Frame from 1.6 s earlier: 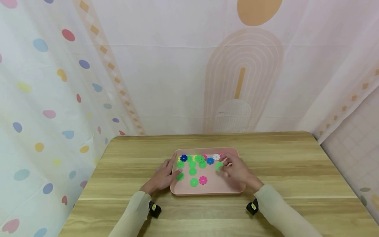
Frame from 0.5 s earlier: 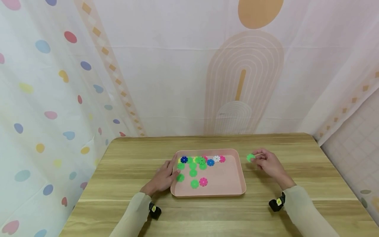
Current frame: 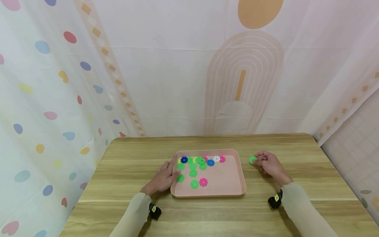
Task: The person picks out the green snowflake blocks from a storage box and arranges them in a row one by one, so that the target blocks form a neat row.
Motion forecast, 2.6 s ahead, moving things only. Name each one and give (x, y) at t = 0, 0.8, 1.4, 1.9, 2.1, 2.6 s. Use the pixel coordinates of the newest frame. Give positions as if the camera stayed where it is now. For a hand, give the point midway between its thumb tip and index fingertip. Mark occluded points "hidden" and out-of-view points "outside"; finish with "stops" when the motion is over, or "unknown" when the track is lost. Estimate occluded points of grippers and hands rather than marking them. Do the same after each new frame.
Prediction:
right hand: (244, 158) (243, 158) (243, 159) (242, 159) (242, 158) (230, 154)

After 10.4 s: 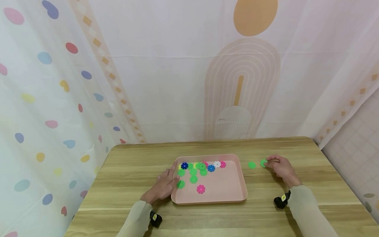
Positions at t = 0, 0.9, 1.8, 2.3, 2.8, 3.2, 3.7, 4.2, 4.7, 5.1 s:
right hand: (255, 161) (254, 163) (255, 163) (250, 159) (235, 152) (215, 152) (196, 160) (193, 164) stops

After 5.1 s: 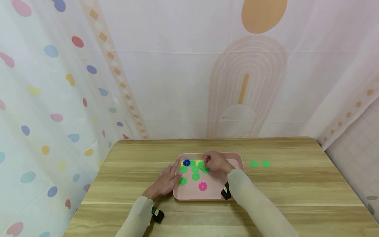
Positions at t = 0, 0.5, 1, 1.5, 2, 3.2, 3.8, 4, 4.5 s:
green snowflake block: (203, 165) (213, 160) (235, 156) (262, 155) (276, 160) (278, 164) stops
right hand: (196, 164) (207, 158) (228, 155) (255, 155) (268, 160) (271, 163) (239, 154) (226, 155) (200, 165)

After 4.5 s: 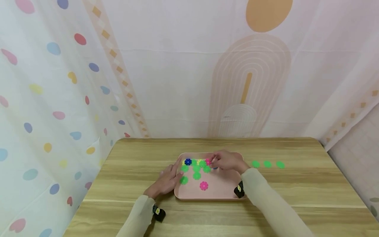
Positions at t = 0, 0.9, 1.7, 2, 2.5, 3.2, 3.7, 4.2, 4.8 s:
green snowflake block: (207, 169) (206, 169) (208, 169) (209, 172) (215, 169) (246, 160) (275, 157) (288, 160) (291, 164)
right hand: (201, 164) (197, 169) (198, 169) (199, 170) (205, 165) (237, 157) (266, 154) (279, 157) (282, 161)

